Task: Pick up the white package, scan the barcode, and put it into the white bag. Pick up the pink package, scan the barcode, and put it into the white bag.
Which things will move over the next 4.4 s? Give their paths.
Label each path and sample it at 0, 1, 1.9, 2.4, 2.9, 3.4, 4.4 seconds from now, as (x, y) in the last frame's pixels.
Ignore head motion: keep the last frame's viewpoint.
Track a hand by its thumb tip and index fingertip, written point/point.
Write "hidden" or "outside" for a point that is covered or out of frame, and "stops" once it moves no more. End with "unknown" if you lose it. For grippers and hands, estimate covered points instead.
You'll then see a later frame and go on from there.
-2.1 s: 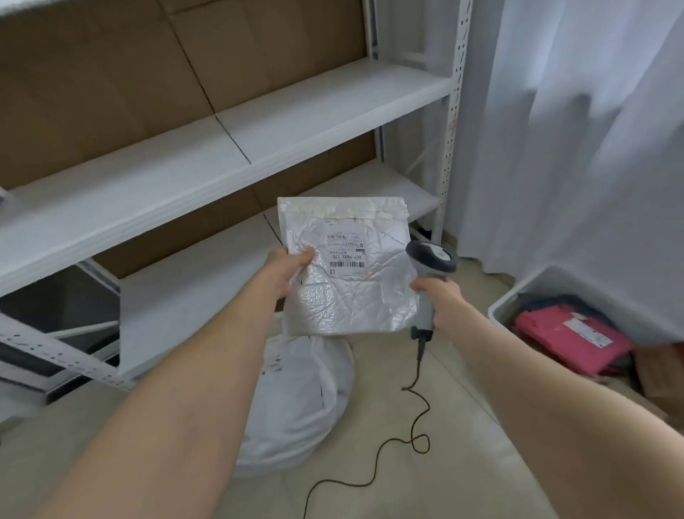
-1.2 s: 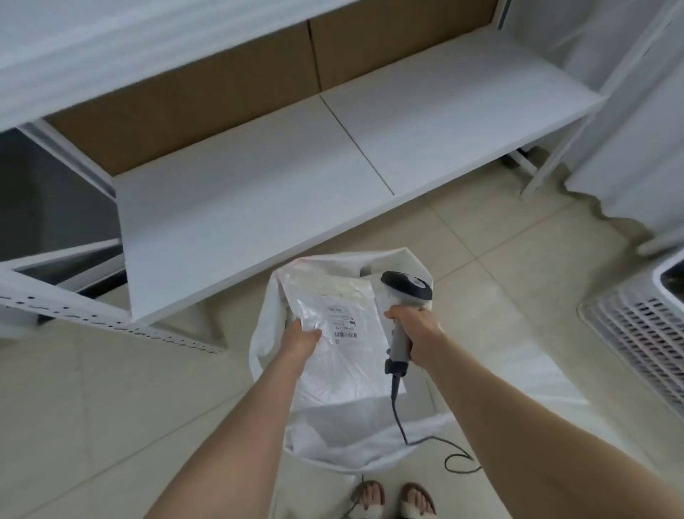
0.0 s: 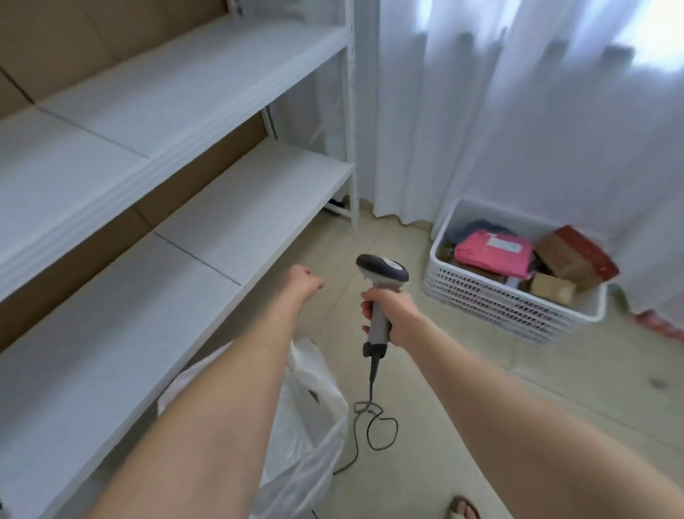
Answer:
pink package: (494, 253) (494, 253) (495, 258) (518, 216) (571, 143) (656, 96) (624, 92)
corded barcode scanner: (382, 295) (616, 200) (530, 250) (555, 214) (634, 141) outside outside
left hand: (323, 283)/(308, 271) (559, 190)/(537, 185) (485, 242)/(465, 242) (498, 203)/(488, 207) (553, 127)/(538, 125) (609, 91)/(614, 88) (614, 73)/(603, 73)
right hand: (361, 302)/(365, 300) (601, 192)/(594, 199) (521, 244)/(522, 253) (546, 214)/(546, 214) (618, 144)/(618, 136) outside outside

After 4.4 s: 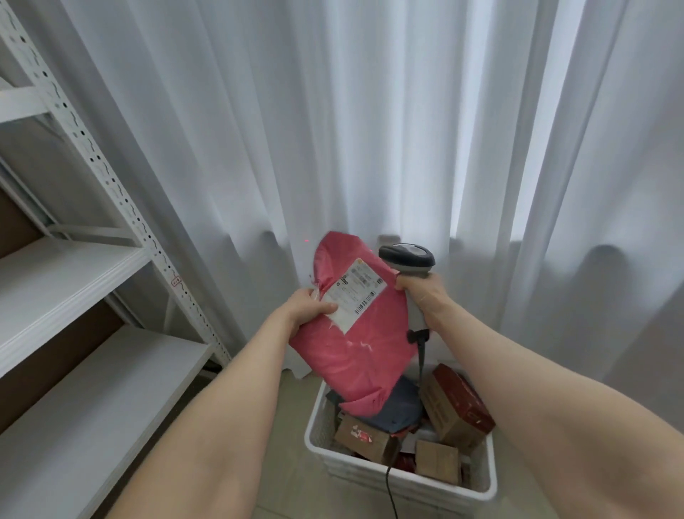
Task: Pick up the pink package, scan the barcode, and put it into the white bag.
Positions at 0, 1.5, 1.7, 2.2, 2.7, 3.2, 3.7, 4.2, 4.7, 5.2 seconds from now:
pink package: (356, 321) (345, 310) (344, 313) (332, 315) (272, 365) outside outside outside outside outside
corded barcode scanner: (411, 282) (379, 287) (379, 289) (370, 299) (343, 360) outside outside outside outside outside
left hand: (336, 310)/(333, 304) (334, 321)/(324, 320) (333, 324)/(324, 323) (324, 324)/(315, 325) (256, 369)/(241, 372) outside outside outside outside outside
right hand: (397, 288)/(394, 284) (362, 291)/(360, 288) (363, 293)/(360, 291) (350, 301)/(352, 299) (323, 363)/(332, 357) outside outside outside outside outside

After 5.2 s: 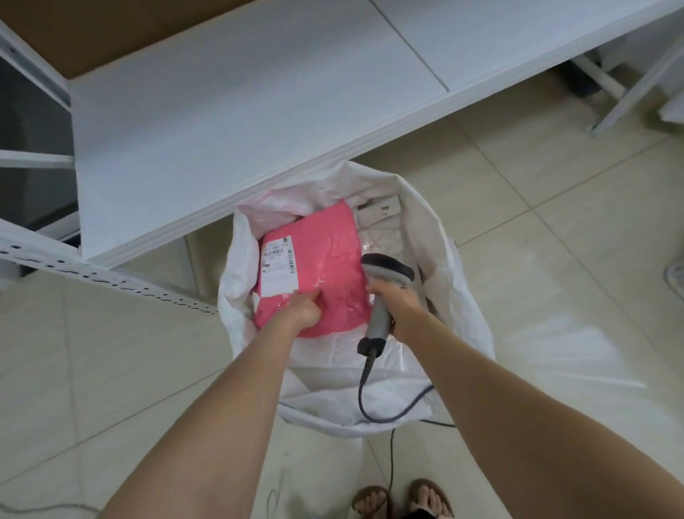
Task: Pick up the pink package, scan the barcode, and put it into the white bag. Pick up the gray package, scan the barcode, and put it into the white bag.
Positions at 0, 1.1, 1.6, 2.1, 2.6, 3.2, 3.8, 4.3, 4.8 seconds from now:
pink package: (313, 270) (375, 286) (375, 286) (375, 286) (375, 286) (375, 286) hidden hidden hidden
corded barcode scanner: (383, 295) (535, 402) (568, 337) (545, 344) (552, 362) hidden hidden hidden outside
white woven bag: (347, 300) (382, 313) (384, 310) (385, 313) (390, 318) (330, 194) stops
left hand: (309, 309)/(318, 285) (456, 446)/(472, 439) (389, 458)/(372, 421) (375, 425)/(368, 394) (395, 432)/(384, 413) outside unknown
right hand: (367, 293)/(370, 291) (506, 392)/(508, 383) (539, 345)/(534, 346) (518, 340)/(520, 340) (520, 363)/(533, 365) unknown

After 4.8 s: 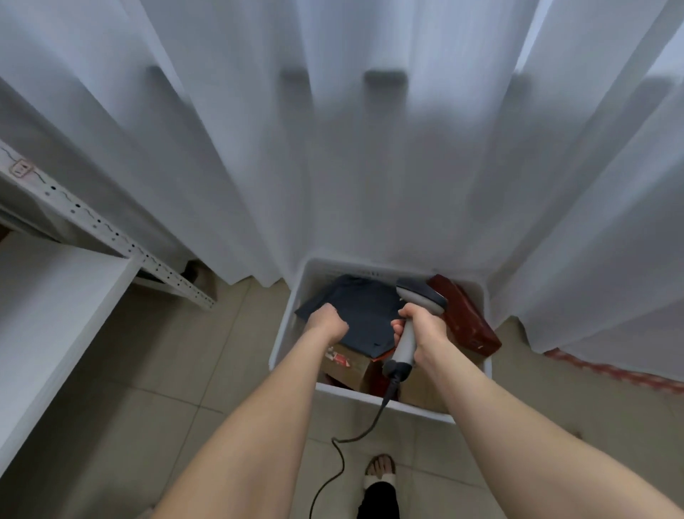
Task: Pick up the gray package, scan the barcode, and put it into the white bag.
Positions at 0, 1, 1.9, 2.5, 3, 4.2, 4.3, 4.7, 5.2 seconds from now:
gray package: (358, 312) (353, 296) (385, 219) (348, 226) (349, 289) (260, 157) (261, 157) (290, 157) (303, 157)
corded barcode scanner: (413, 321) (401, 301) (474, 217) (479, 161) (350, 143) (460, 189) (447, 189) (501, 134) (519, 137)
left hand: (341, 325)/(339, 322) (352, 294)/(350, 284) (378, 210)/(320, 211) (303, 158)/(218, 135) (217, 26)/(205, 85) (49, 46)/(104, 69) (53, 47)/(94, 64) outside/(137, 32) (207, 151)/(238, 183)
right hand: (397, 315)/(396, 318) (387, 296)/(389, 299) (446, 218)/(428, 209) (424, 195)/(393, 176) (334, 217)/(306, 191) (345, 187)/(376, 200) (339, 238)/(370, 222) (431, 144)/(447, 114) (434, 137)/(456, 126)

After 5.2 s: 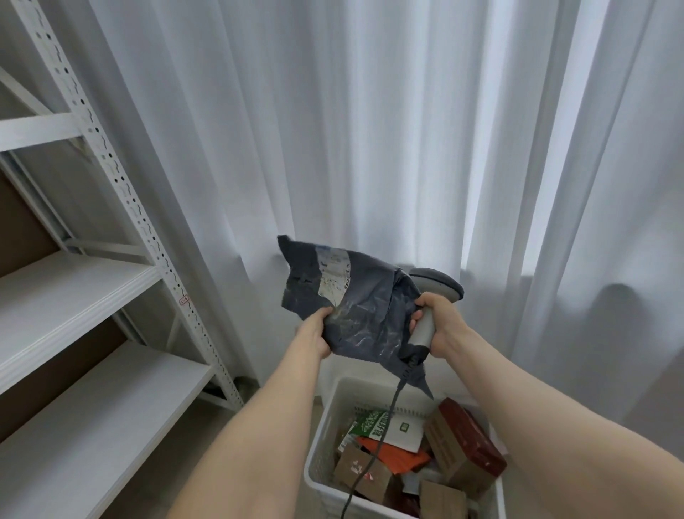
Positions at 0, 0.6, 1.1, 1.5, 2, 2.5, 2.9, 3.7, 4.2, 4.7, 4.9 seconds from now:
gray package: (358, 305) (362, 302) (381, 320) (362, 330) (337, 356) (325, 337) (321, 339) (314, 334) (314, 334) (311, 334) (307, 335)
corded barcode scanner: (431, 308) (438, 306) (435, 304) (440, 309) (402, 321) (394, 331) (384, 331) (376, 329) (374, 328) (371, 329) (366, 330)
left hand: (340, 305)/(344, 316) (343, 321)/(348, 317) (322, 316)/(288, 282) (319, 302)/(319, 301) (324, 302)/(327, 305) (313, 292)/(316, 293) (306, 293)/(309, 292) (297, 290)/(301, 289) stops
right hand: (410, 307)/(415, 305) (417, 287)/(416, 289) (414, 309)/(416, 302) (425, 316)/(426, 309) (390, 327)/(388, 327) (380, 335)/(381, 339) (370, 337)/(372, 342) (364, 336)/(366, 340) (363, 335)/(363, 340) (360, 337)/(361, 340) (356, 336)/(356, 340)

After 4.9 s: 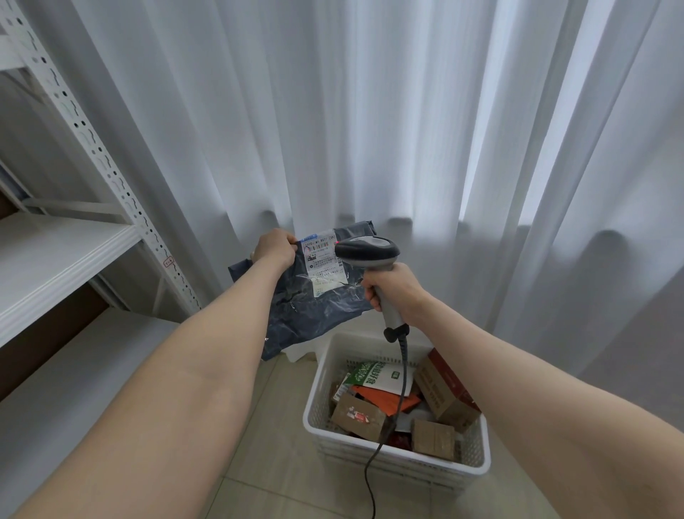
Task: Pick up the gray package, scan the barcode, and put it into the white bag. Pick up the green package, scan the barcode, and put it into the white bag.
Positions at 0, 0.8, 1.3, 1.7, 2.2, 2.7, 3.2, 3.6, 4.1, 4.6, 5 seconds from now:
gray package: (310, 289) (291, 356) outside outside hidden outside outside outside outside hidden hidden
corded barcode scanner: (377, 278) (376, 324) (375, 464) outside outside outside outside outside outside outside (440, 420)
left hand: (294, 243)/(298, 244) (291, 274)/(284, 282) (255, 406)/(251, 379) outside outside outside outside outside outside outside/(279, 503) (390, 399)/(382, 378)
right hand: (366, 285)/(367, 288) (351, 325)/(358, 318) (338, 456)/(364, 447) outside outside outside outside outside outside outside (416, 418)/(419, 415)

